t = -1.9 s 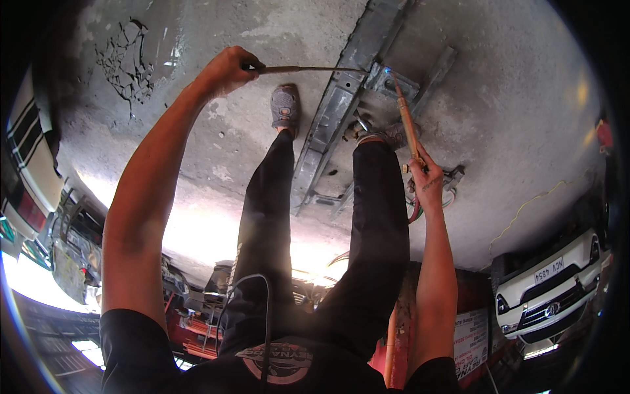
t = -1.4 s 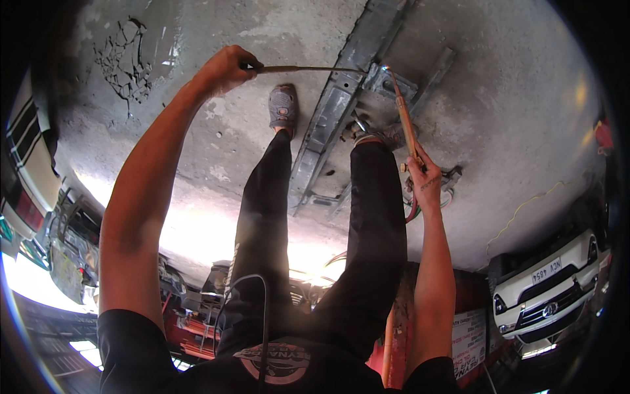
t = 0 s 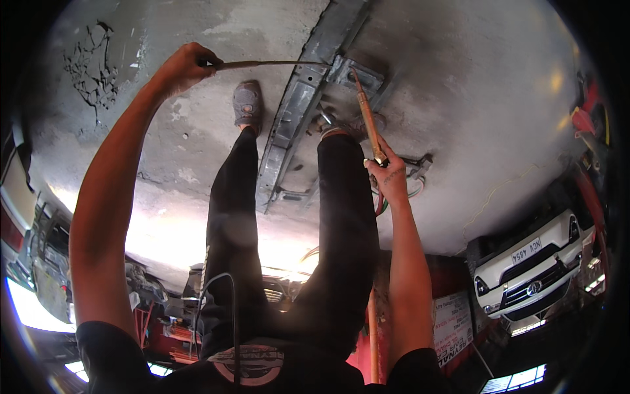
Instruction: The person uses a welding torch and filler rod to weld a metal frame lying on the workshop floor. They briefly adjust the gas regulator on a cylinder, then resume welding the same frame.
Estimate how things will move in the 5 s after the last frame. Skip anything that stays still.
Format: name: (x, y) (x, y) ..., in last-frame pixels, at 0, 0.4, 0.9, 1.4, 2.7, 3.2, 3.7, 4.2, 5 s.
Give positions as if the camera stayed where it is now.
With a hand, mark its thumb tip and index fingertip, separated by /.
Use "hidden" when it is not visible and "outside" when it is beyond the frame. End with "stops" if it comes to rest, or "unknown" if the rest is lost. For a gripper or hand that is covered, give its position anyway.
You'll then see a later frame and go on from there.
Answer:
brass welding torch: (370, 124) (367, 121) (369, 137) (374, 185) (300, 316) (290, 325) (308, 332) (317, 323) (339, 317)
thin metal filler rod: (266, 62) (270, 64) (276, 67) (259, 75) (257, 101) (257, 101) hidden hidden hidden
left hand: (205, 72)/(211, 64) (220, 76)/(225, 70) (226, 80)/(229, 72) (226, 71)/(223, 61) (149, 205)/(151, 190) (296, 325)/(294, 311) (303, 334)/(310, 327) (309, 323)/(318, 320) (330, 316)/(336, 317)
right hand: (367, 162)/(375, 135) (365, 162)/(374, 136) (365, 175)/(375, 149) (353, 229)/(375, 209) (268, 318)/(285, 320) (263, 328)/(281, 331) (282, 325)/(292, 327) (279, 318)/(285, 315) (292, 325)/(291, 321)

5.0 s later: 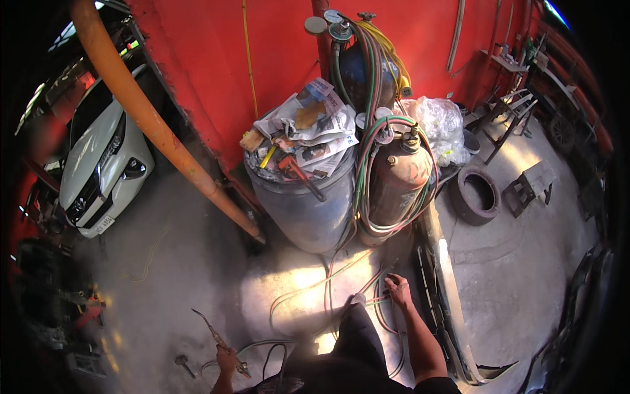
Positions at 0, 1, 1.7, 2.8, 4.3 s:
brass welding torch: (220, 342) (249, 300) (264, 309) (250, 316) (250, 291)
red pipe wrench: (299, 174) (299, 174) (299, 174) (341, 143) (421, 146)
left hand: (232, 351)/(223, 347) (262, 308)/(257, 307) (276, 310)/(270, 310) (263, 317)/(256, 315) (267, 293)/(257, 291)
right hand: (382, 283)/(385, 279) (405, 149)/(402, 140) (423, 119)/(417, 115) (352, 171)/(349, 154) (431, 154)/(426, 156)

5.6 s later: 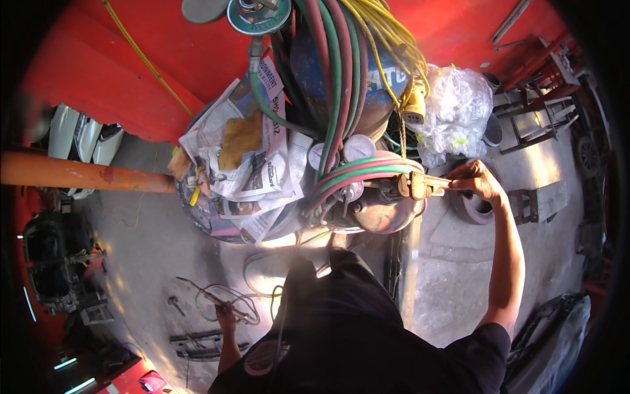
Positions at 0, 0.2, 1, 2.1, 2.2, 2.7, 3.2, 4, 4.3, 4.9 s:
brass welding torch: (217, 300) (214, 299) (220, 302) (221, 297) (219, 297) (211, 289) (211, 291) (208, 308) (211, 322) (221, 346)
red pipe wrench: (433, 184) (433, 182) (433, 194) (260, 175) (260, 174) (267, 186) stops
left hand: (229, 303)/(221, 298) (227, 302)/(219, 297) (231, 305)/(223, 300) (233, 300)/(222, 293) (231, 299)/(222, 293) (220, 290)/(217, 287) (220, 293)/(217, 289) (216, 306)/(216, 305) (218, 318)/(218, 316) (227, 338)/(229, 336)
right hand: (454, 186)/(449, 182) (454, 183)/(450, 179) (450, 199)/(451, 202) (272, 212)/(269, 183) (267, 207)/(266, 177) (364, 219)/(350, 194) (366, 202)/(365, 196) (352, 190)/(365, 188) (318, 209)/(315, 192) (246, 326)/(224, 323)

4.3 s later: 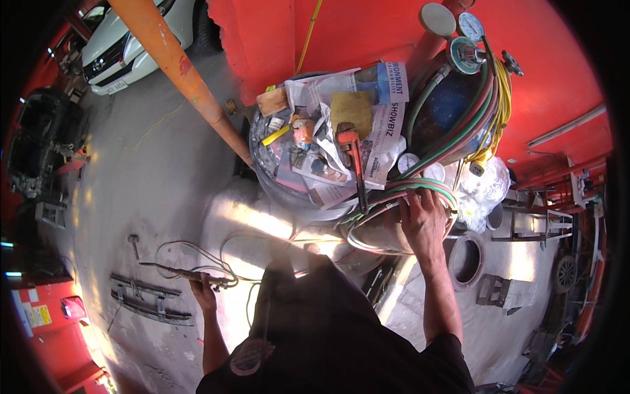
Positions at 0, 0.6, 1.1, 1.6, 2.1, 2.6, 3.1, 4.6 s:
brass welding torch: (191, 276) (196, 305) (170, 325) (160, 298) (165, 289) (194, 286) (162, 303) (87, 341)
small red lighter: hidden (200, 342) (200, 342) (200, 342) (200, 342) (205, 342) hidden (97, 352)
left hand: (202, 275)/(201, 273) (209, 299)/(211, 298) (172, 330)/(174, 325) (206, 364)/(209, 363) (210, 356)/(211, 356) (207, 337)/(208, 338) (185, 341)/(185, 339) (97, 350)/(99, 348)
right hand: (400, 200)/(406, 186) (238, 293)/(214, 282) (184, 319)/(185, 313) (168, 301)/(170, 300) (173, 298)/(172, 294) (193, 303)/(193, 297) (167, 316)/(166, 310) (98, 354)/(91, 343)

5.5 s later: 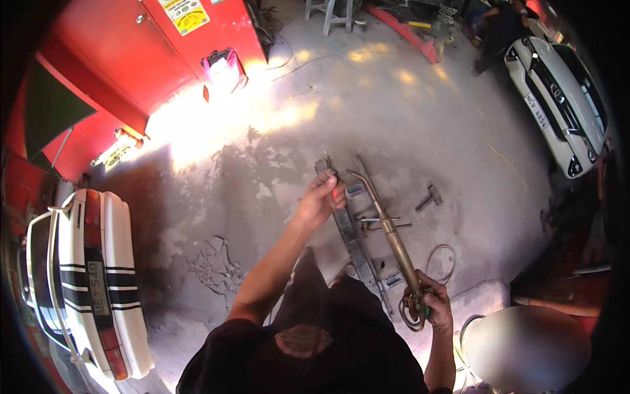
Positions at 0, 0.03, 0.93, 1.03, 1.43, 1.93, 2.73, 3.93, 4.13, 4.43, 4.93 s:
brass welding torch: (399, 251) (397, 251) (393, 231) (403, 231) (405, 237) (399, 240) (404, 240) (401, 182) (390, 167) (392, 158) (389, 154)
small red lighter: (336, 192) (334, 188) (343, 177) (350, 187) (349, 207) (347, 181) (347, 193) hidden hidden hidden hidden
left hand: (331, 175)/(342, 179) (328, 174)/(340, 182) (344, 164)/(349, 177) (351, 175)/(356, 189) (350, 190)/(357, 199) (340, 164)/(353, 180) (353, 188)/(357, 189) (187, 130)/(189, 167) (173, 125)/(173, 143) (239, 110)/(245, 123) (309, 190)/(308, 194)
right hand: (427, 297)/(417, 272) (425, 297)/(415, 272) (409, 285)/(410, 257) (411, 286)/(415, 255) (412, 289)/(417, 257) (415, 294)/(416, 258) (413, 293)/(416, 260) (413, 211)/(410, 208) (401, 197)/(400, 200) (404, 178)/(403, 175) (400, 164)/(400, 163)

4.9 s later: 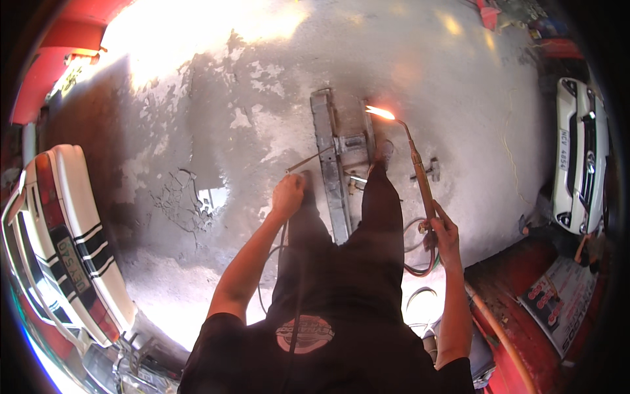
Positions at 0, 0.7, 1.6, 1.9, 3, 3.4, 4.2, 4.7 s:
brass welding torch: (424, 188) (381, 152) (373, 154) (371, 155) (364, 155) stops
thin metal filler rod: (308, 159) (314, 160) (336, 149) (324, 152) (315, 154) stops
left hand: (303, 182)/(301, 183) (299, 178)/(300, 179) (350, 164)/(350, 165) (323, 174)/(322, 173) (309, 177)/(308, 172) (306, 173)/(306, 174) stops
right hand: (432, 218)/(430, 203) (393, 169)/(389, 161) (381, 164)/(380, 160) (379, 167)/(378, 163) (372, 169)/(369, 158) (370, 162)/(369, 157) (372, 161)/(370, 156) (373, 166)/(370, 157)

